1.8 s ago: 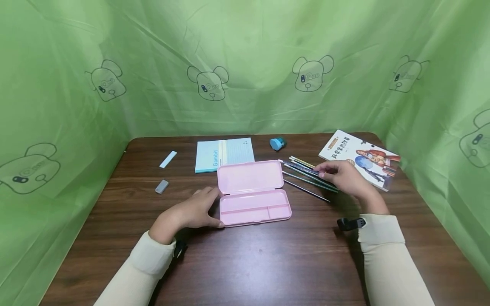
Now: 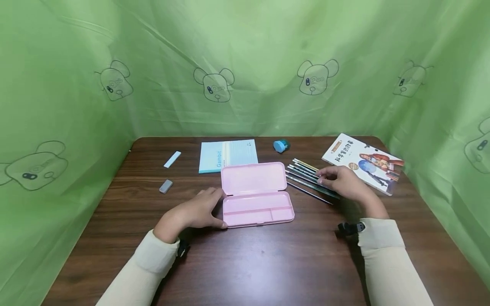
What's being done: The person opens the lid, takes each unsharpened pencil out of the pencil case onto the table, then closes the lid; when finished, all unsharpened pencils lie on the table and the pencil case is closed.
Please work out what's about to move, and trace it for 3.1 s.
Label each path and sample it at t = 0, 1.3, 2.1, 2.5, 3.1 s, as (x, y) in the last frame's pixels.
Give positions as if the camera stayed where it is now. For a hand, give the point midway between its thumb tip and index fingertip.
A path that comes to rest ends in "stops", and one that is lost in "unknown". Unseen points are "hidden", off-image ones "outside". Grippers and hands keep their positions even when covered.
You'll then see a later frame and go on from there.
pink pencil case: (256, 197) (258, 207) (255, 205) (256, 205) hidden
left hand: (226, 215) (221, 211) (251, 193) (252, 194) unknown
right hand: (316, 179) (281, 194) (262, 189) (261, 188) unknown

